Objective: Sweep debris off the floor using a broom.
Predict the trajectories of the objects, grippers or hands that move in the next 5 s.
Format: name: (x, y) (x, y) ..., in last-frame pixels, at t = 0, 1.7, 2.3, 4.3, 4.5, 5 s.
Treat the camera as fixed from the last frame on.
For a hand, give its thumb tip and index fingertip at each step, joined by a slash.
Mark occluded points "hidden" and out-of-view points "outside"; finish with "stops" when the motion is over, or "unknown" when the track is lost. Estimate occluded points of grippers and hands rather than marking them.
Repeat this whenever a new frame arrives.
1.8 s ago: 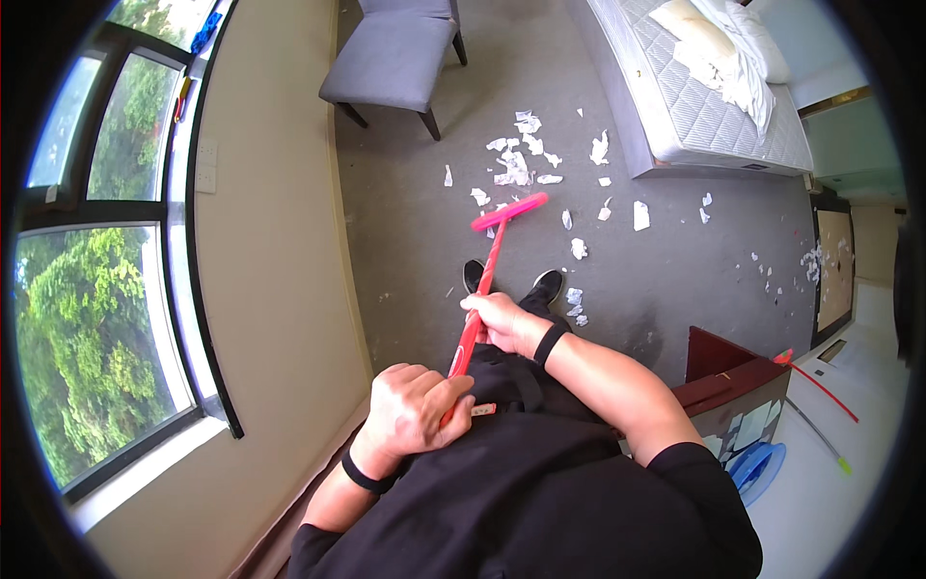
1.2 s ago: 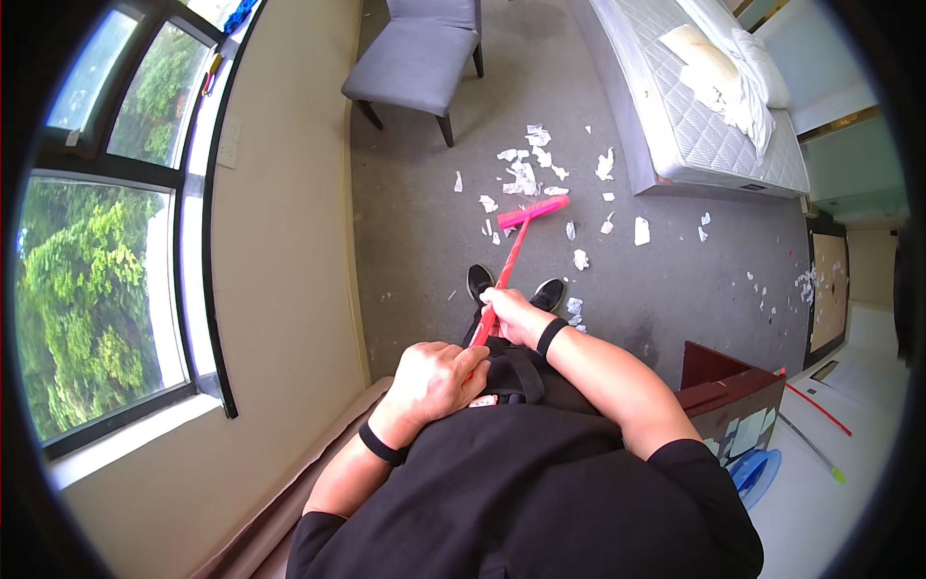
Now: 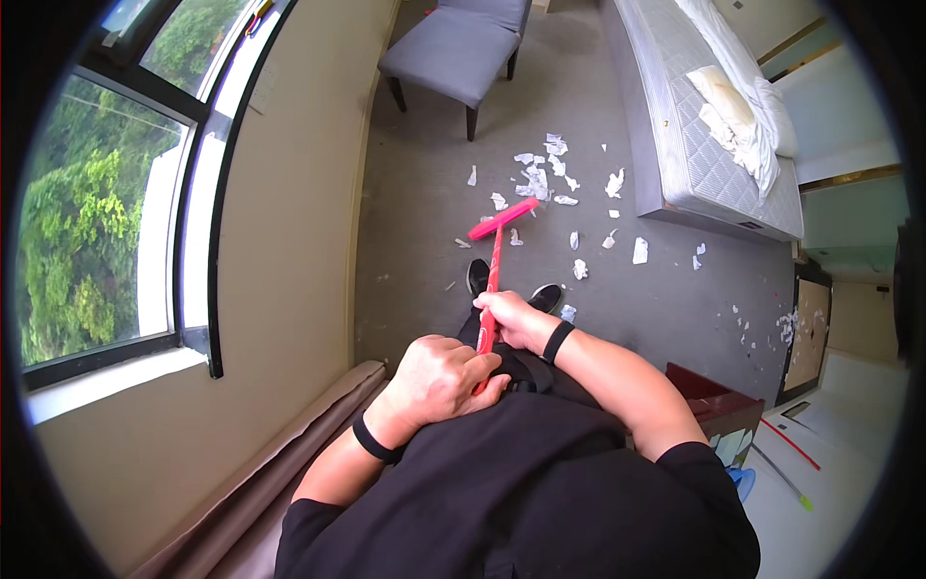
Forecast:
red broom with pink head: (496, 263) (548, 272) (544, 269) (628, 316) (633, 325) (620, 333)
white crumpled paper scraps: (541, 181) (583, 188) (592, 192) (622, 220) stops
left hand: (498, 377)/(490, 368) (508, 358)/(512, 349) (505, 368)/(509, 362) (579, 332)/(578, 335) (560, 329)/(566, 331) (591, 328)/(591, 326)
right hand: (475, 301)/(481, 308) (495, 297)/(498, 305) (488, 292)/(490, 299) (567, 302)/(562, 312) (572, 307)/(566, 316) (559, 311)/(557, 319)

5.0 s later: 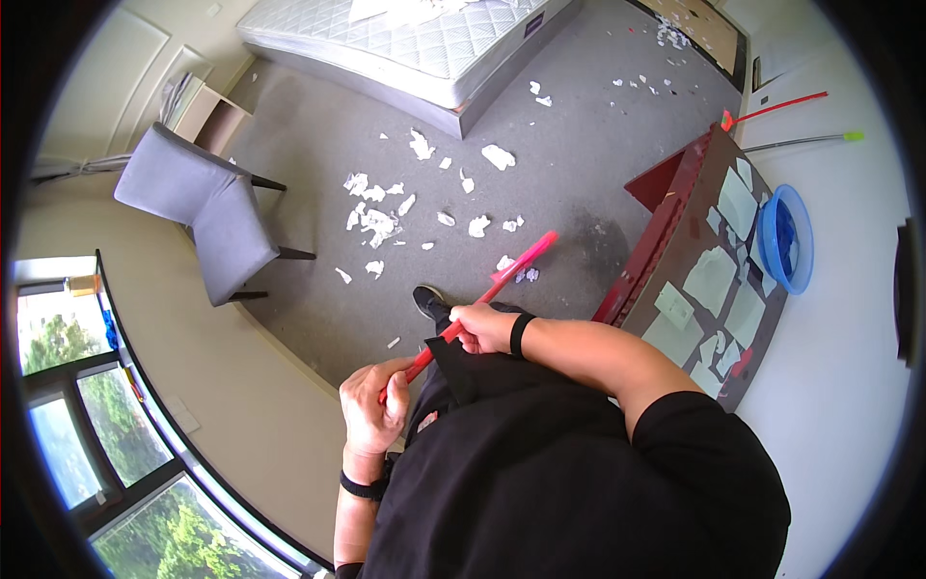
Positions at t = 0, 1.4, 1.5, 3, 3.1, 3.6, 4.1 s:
red broom with pink head: (488, 294) (506, 307) (505, 308) (494, 278) (487, 301) (481, 268) (432, 291)
left hand: (406, 374)/(409, 368) (397, 376)/(399, 365) (399, 372)/(401, 362) (395, 401)/(395, 386) (384, 396)/(387, 385) (410, 406)/(409, 385) (422, 416)/(422, 393)
right hand: (450, 320)/(454, 328) (472, 313)/(471, 326) (473, 313)/(471, 326) (459, 301)/(461, 316) (454, 315)/(456, 329) (455, 286)/(459, 298) (412, 326)/(420, 330)

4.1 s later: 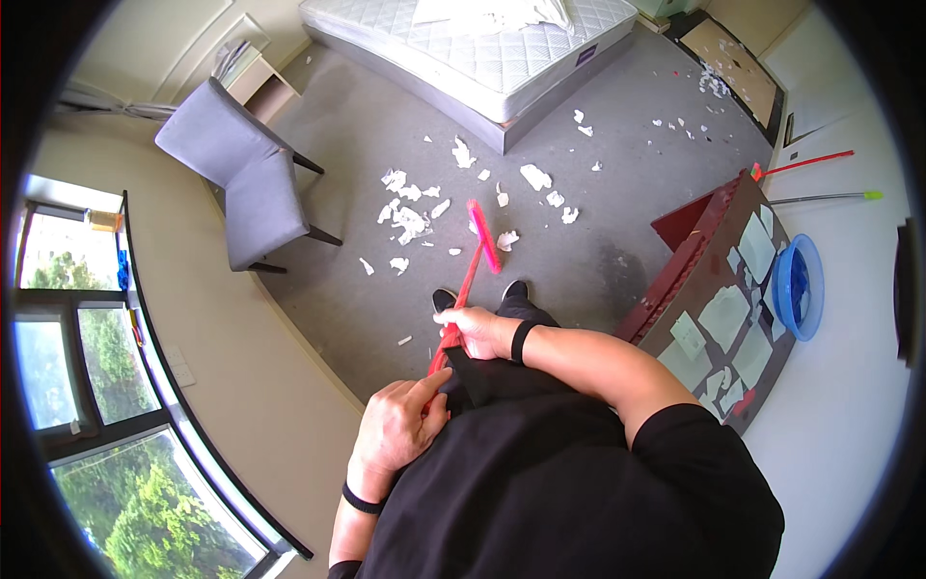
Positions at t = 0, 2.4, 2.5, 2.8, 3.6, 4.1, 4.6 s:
red broom with pink head: (467, 282) (494, 273) (493, 274) (492, 274) (484, 282) (485, 282) (488, 275)
left hand: (442, 397)/(446, 375) (450, 376)/(448, 366) stops
right hand: (437, 317)/(444, 323) (446, 316)/(452, 324) (446, 317)/(452, 325) (444, 318)/(450, 326) (448, 318)/(455, 327) (455, 319)/(459, 325) (456, 311)/(459, 325)

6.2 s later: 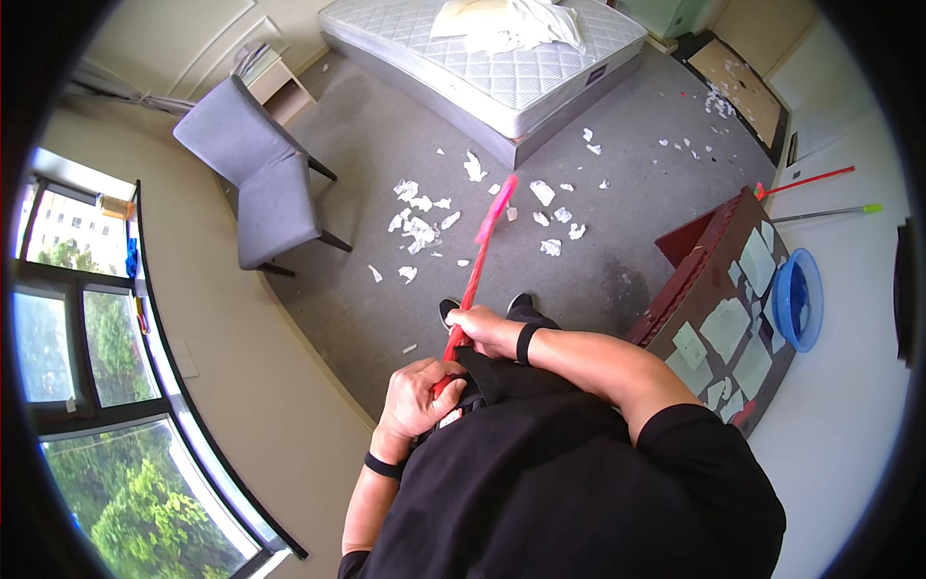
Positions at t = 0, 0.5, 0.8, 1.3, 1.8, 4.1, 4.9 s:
red broom with pink head: (475, 278) (475, 288) (482, 261) (440, 198) (435, 174) (441, 229) (490, 268)
white crumpled paper scraps: (451, 220) (451, 220) (451, 220) (451, 220) (451, 220) (432, 217) (469, 236)
left hand: (461, 384)/(458, 374) (456, 383)/(456, 376) (450, 375)/(454, 367) (436, 293)/(437, 280) (438, 223)/(439, 215) (463, 326)/(459, 310) (484, 395)/(479, 370)
right hand: (446, 319)/(450, 329) (447, 326)/(453, 334) (451, 305)/(454, 312) (423, 244)/(427, 248) (428, 199)/(430, 205) (442, 285)/(447, 294) (485, 302)/(489, 304)

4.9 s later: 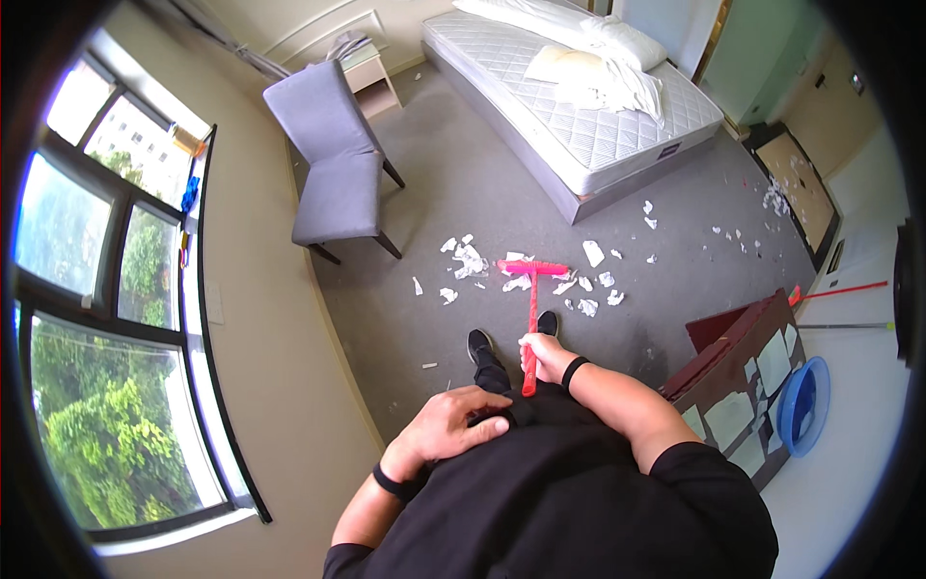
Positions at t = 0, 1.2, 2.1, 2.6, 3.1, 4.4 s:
red broom with pink head: (532, 311) (524, 312) (532, 311) (534, 320) (536, 330) (537, 327)
left hand: (503, 419)/(504, 397) (501, 421)/(501, 390) (514, 394)/(519, 377) (506, 395)/(505, 387) (501, 396)/(499, 390) (499, 395)/(496, 391)
right hand: (518, 341)/(522, 344) (510, 340)/(514, 343) (507, 342)/(506, 347) (501, 352)/(502, 358) stops

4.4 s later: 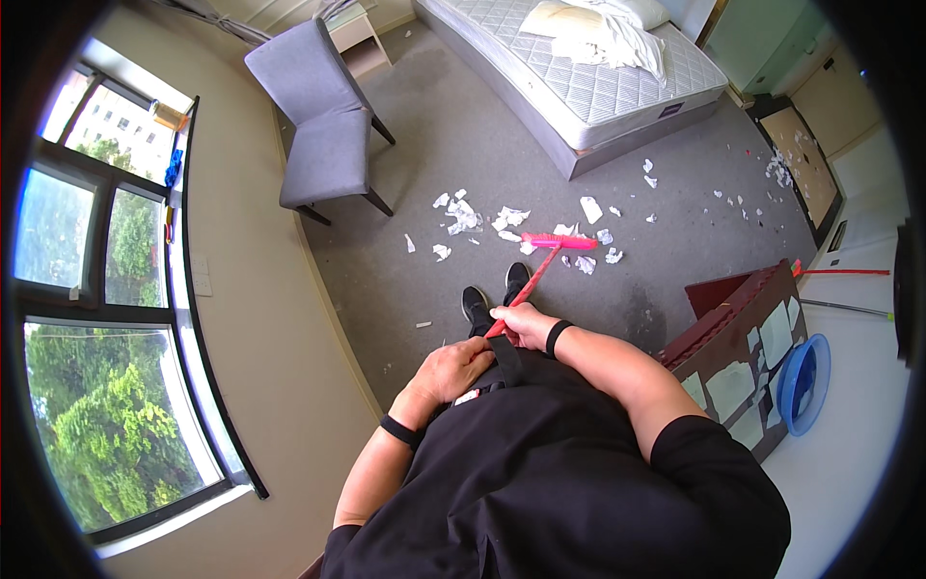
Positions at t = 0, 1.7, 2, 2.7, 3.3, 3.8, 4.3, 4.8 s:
red broom with pink head: (531, 284) (531, 285) (531, 284) (498, 264) (525, 267) (497, 256) (523, 264) (545, 280)
white crumpled paper scraps: (512, 224) (512, 224) (512, 224) (512, 224) (555, 217) (550, 209) (570, 212) (574, 217)
left hand: (491, 357)/(489, 353) (492, 358)/(488, 353) (492, 357)/(488, 353) (471, 362)/(471, 357) (457, 350)/(464, 346) (469, 340)/(472, 335) (472, 350)/(479, 345) (483, 354)/(488, 351)
right hand: (491, 312)/(495, 322) (492, 312)/(497, 324) (492, 311)/(498, 324) (477, 283)/(475, 288) (499, 290)/(497, 298) (482, 283)/(481, 292) (498, 291)/(497, 297) (515, 304)/(513, 311)

